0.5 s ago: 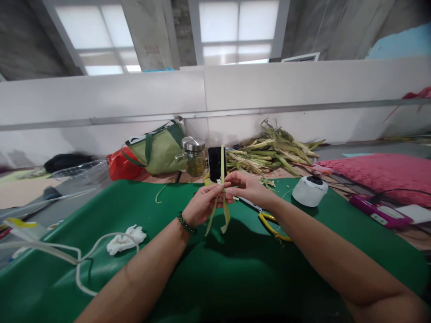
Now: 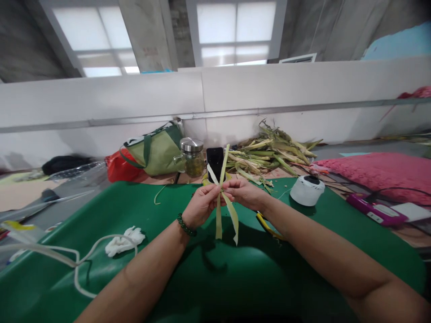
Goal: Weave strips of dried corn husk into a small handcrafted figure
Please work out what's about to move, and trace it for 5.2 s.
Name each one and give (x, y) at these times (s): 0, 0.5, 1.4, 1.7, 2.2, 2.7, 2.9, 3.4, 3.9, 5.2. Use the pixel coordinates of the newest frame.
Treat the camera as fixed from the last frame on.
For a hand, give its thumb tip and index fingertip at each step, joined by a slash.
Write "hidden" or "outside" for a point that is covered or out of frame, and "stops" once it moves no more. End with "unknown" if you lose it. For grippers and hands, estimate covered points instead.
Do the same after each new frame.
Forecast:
woven corn husk strips: (221, 188) (222, 188) (219, 186) (220, 188) (219, 190) (222, 187) (222, 187) (221, 187) (222, 192) (208, 183)
left hand: (224, 186)/(228, 192) (226, 188)/(228, 192) (225, 186)/(223, 187) (230, 190)/(229, 194) (229, 195)/(230, 196) (226, 186)/(227, 188) (228, 187)/(228, 189) (226, 188)/(224, 189) (235, 199)/(233, 203) (215, 182)/(215, 181)
right hand: (224, 190)/(222, 191) (224, 192)/(226, 191) (226, 187)/(232, 191) (229, 187)/(232, 192) (227, 185)/(226, 186) (226, 180)/(230, 186) (224, 181)/(229, 188) (224, 182)/(230, 189) (220, 191)/(222, 194) (247, 156)/(248, 167)

